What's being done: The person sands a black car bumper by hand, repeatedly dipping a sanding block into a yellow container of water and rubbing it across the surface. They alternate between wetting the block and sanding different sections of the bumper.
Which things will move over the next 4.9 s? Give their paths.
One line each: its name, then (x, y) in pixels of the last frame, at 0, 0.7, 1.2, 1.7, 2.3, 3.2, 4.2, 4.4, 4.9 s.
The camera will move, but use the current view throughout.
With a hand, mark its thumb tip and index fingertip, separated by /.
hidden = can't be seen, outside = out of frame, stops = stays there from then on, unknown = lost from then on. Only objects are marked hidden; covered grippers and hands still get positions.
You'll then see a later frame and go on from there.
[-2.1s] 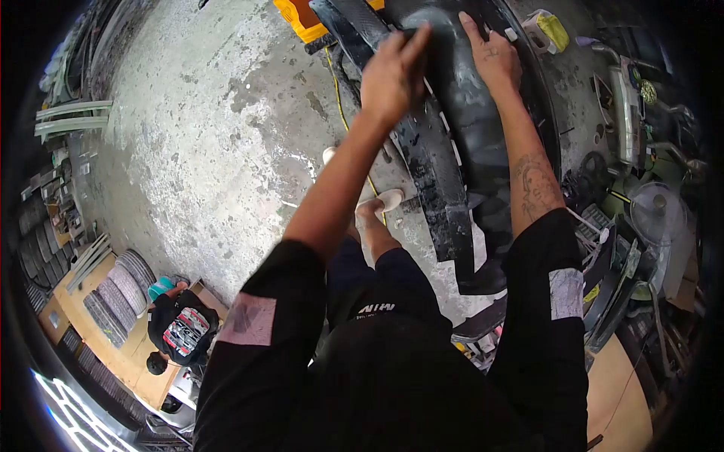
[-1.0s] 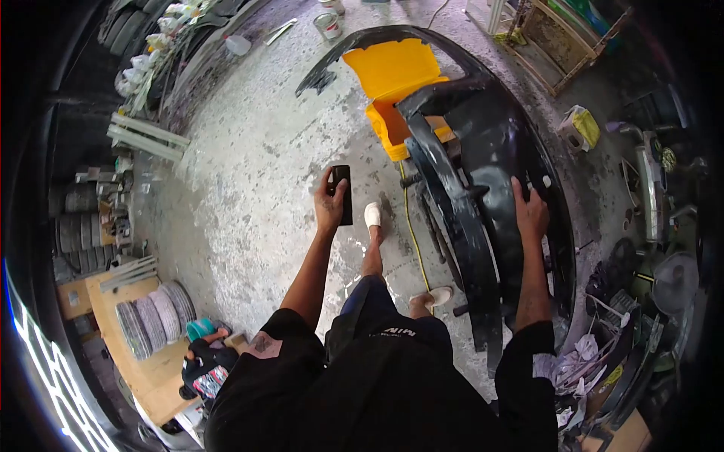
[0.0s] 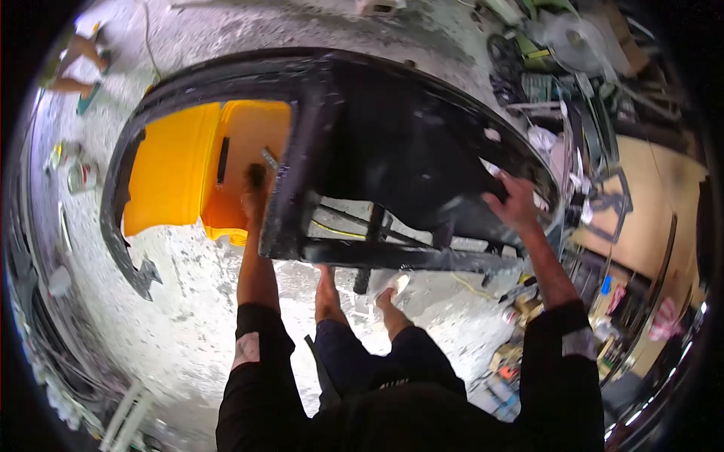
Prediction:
black sanding block: (256, 176) (449, 272) (403, 343) (520, 285) (279, 374) (258, 410) (233, 375) (235, 378) (237, 396)
left hand: (266, 173)/(250, 163) (453, 286)/(458, 254) (411, 350)/(393, 331) (532, 283)/(524, 261) (284, 369)/(260, 362) (260, 403)/(240, 398) (240, 370)/(219, 361) (241, 373)/(221, 364) (245, 391)/(226, 381)
right hand: (479, 196)/(494, 173) (505, 207)/(510, 185) (425, 318)/(408, 299) (557, 267)/(554, 251) (531, 275)/(524, 262) (493, 144)/(496, 130) (485, 270)/(492, 268) (487, 270)/(498, 262) (512, 268)/(513, 264)

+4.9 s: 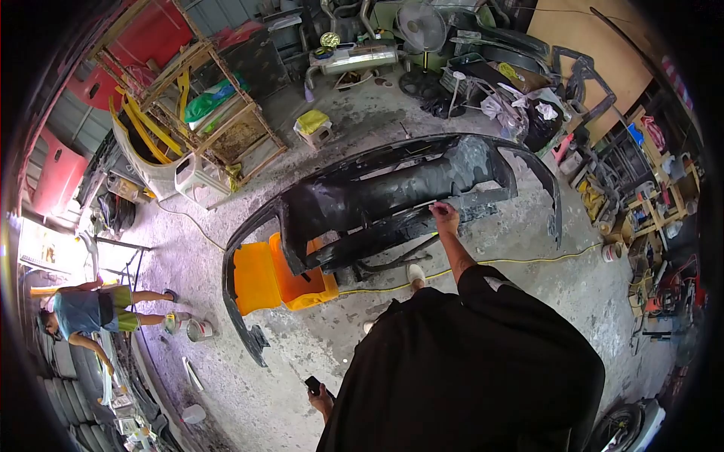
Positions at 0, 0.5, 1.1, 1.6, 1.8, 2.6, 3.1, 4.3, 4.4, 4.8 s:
black sanding block: (318, 390) (315, 382) (316, 378) (317, 377) (317, 374) (312, 367) (318, 373) (311, 337) (297, 292) (346, 209)
left hand: (321, 380)/(310, 382) (316, 373)/(306, 375) (318, 368)/(307, 371) (321, 369)/(309, 372) (321, 367)/(308, 371) (315, 358)/(303, 360) (321, 364)/(309, 365) (319, 331)/(304, 337) (309, 289)/(289, 286) (291, 274)/(284, 266)
right hand: (429, 205)/(434, 203) (434, 205)/(440, 205) (443, 208)/(443, 206) (441, 205)/(442, 209) (438, 206)/(442, 206) (436, 207)/(439, 206) (410, 217)/(413, 215) (338, 228)/(334, 221) (327, 242)/(324, 240) (339, 189)/(341, 191)

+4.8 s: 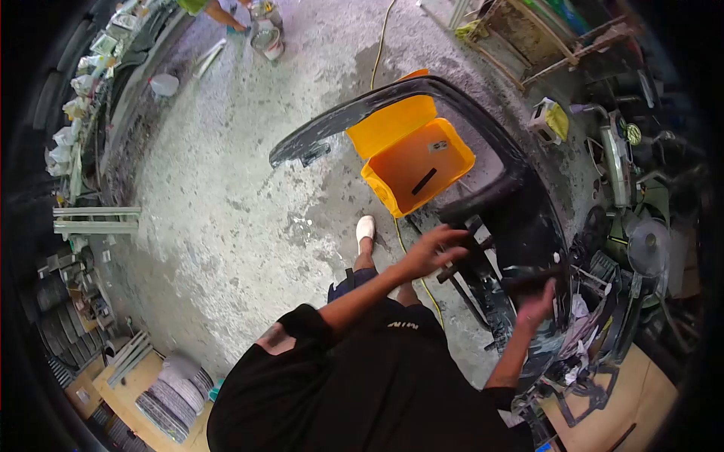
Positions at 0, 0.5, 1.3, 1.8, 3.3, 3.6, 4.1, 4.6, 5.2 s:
black sanding block: (529, 282) (398, 264) (405, 224) (403, 219) (443, 239) (439, 241) hidden hidden (437, 225)
yellow cut-open container: (413, 156) (408, 155) (410, 171) (409, 166) (431, 180) (431, 181) (434, 184) (444, 192) (404, 198)
dark plastic stool: hidden hidden hidden hidden (385, 159) (390, 162) (395, 163) (393, 168) (368, 186)
left hand: (461, 255)/(465, 232) (387, 180)/(381, 179) (366, 191)/(375, 193) (365, 176)/(375, 179) (376, 171)/(374, 171) (381, 154)/(381, 151) (380, 157)/(381, 155) (380, 166)/(381, 162) (363, 196)/(362, 197)
right hand: (554, 282)/(547, 270) (396, 259)/(394, 257) (409, 208)/(410, 206) (405, 205)/(406, 204) (444, 224)/(456, 221) (443, 223)/(454, 217) (440, 221)/(452, 215) (448, 231)/(462, 222) (426, 231)/(441, 220)

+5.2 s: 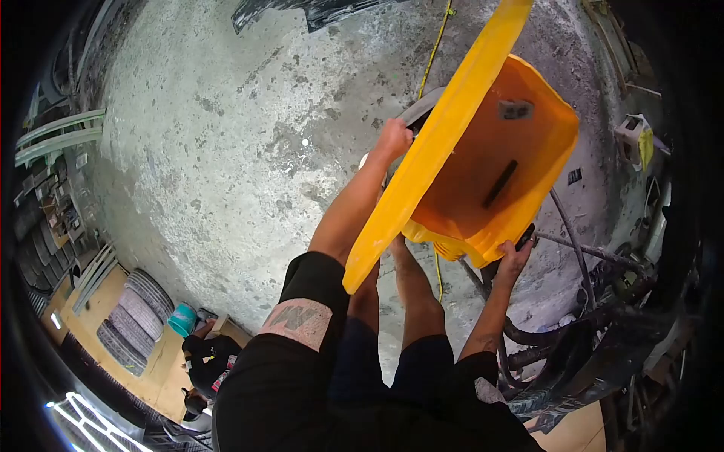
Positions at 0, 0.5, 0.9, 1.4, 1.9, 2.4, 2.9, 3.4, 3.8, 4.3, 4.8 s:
black sanding block: (524, 238) (504, 250) (448, 277) (382, 291) (396, 275) (409, 257) (409, 242) (411, 244) (409, 253) (368, 268) (370, 281)
yellow cut-open container: (481, 164) (430, 182) (379, 214) (313, 232) (318, 237) (322, 233) (316, 241) (303, 265) (301, 275) (280, 253) (294, 231)
dark plastic stool: (419, 116) (411, 139) (405, 157) (398, 178) (388, 157) (381, 162) stops
left hand: (408, 130)/(404, 132) (384, 175)/(383, 182) (376, 204)/(377, 207) (303, 241)/(310, 242) (310, 249)/(319, 246) (256, 282)/(272, 266) (220, 296)/(220, 283) (219, 321)/(226, 311) (228, 337)/(238, 329) (194, 309)/(204, 310) (184, 320)/(151, 309)
right hand: (506, 242)/(528, 228) (486, 255)/(503, 237) (435, 280)/(456, 264) (377, 297)/(398, 280) (392, 284)/(408, 259) (406, 268)/(422, 242) (400, 262)/(422, 231) (402, 261)/(422, 231) (401, 271)/(417, 244) (353, 286)/(377, 264) (351, 287)/(379, 270)

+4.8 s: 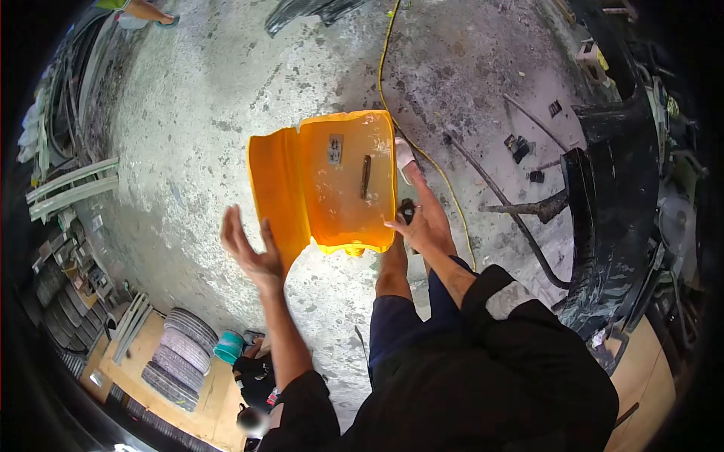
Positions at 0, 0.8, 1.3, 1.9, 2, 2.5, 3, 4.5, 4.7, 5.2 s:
black sanding block: (406, 211) (368, 206) (334, 201) (495, 334) (541, 347) (589, 372) (588, 390) (592, 396) (585, 387) (589, 394)
black sandpaper sheet: hidden hidden (349, 202) (534, 317) (557, 324) (595, 362) (602, 375) (614, 363) (612, 365) (609, 369)
left hand: (263, 220)/(235, 205) (336, 178)/(340, 175) (331, 189)/(346, 185) (518, 331)/(508, 301) (562, 344)/(564, 309) (602, 371)/(610, 348) (608, 386)/(614, 365) (608, 398)/(609, 375) (596, 384)/(595, 373) (602, 389)/(602, 380)
right hand: (391, 219)/(411, 202) (355, 177)/(367, 174) (354, 174)/(335, 190) (568, 303)/(530, 298) (587, 322)/(554, 296) (595, 363)/(596, 348) (603, 373)/(606, 361) (611, 370)/(609, 365) (611, 370)/(609, 366) (607, 374)/(606, 370)

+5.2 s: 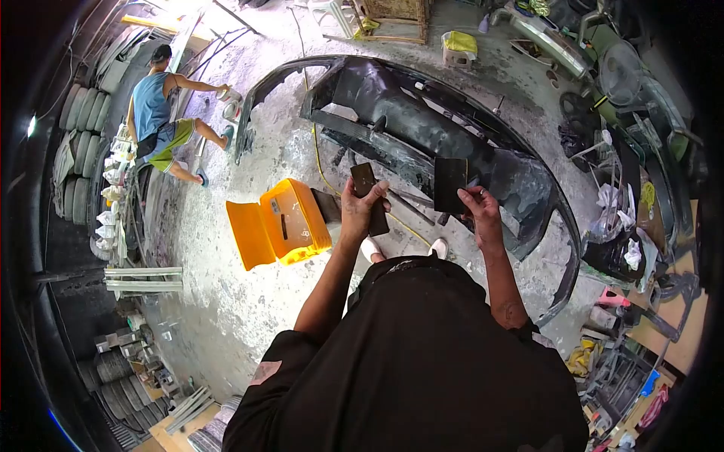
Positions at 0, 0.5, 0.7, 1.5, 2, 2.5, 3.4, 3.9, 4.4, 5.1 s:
black sanding block: (369, 199) (368, 199) (374, 201) (393, 214) (399, 223) (383, 201) (394, 200) (403, 204) (400, 210) (369, 69)
black sandpaper sheet: (450, 185) (457, 183) (451, 182) (405, 189) (405, 189) (395, 192) (410, 191) (408, 193) (400, 206) (369, 69)
left hand: (386, 185)/(374, 181) (359, 175)/(373, 178) (366, 175)/(381, 181) (387, 185)/(403, 187) (395, 189)/(414, 197) (385, 176)/(382, 157) (391, 179)/(397, 167) (384, 183)/(406, 182) (381, 189)/(409, 187) (373, 96)/(374, 77)
right hand: (461, 192)/(464, 193) (469, 190)/(471, 193) (463, 188)/(465, 191) (408, 207)/(407, 195) (413, 204)/(412, 197) (462, 184)/(457, 187) (422, 197)/(423, 197) (418, 200)/(417, 199) (413, 206)/(408, 192) (453, 232)/(460, 234)

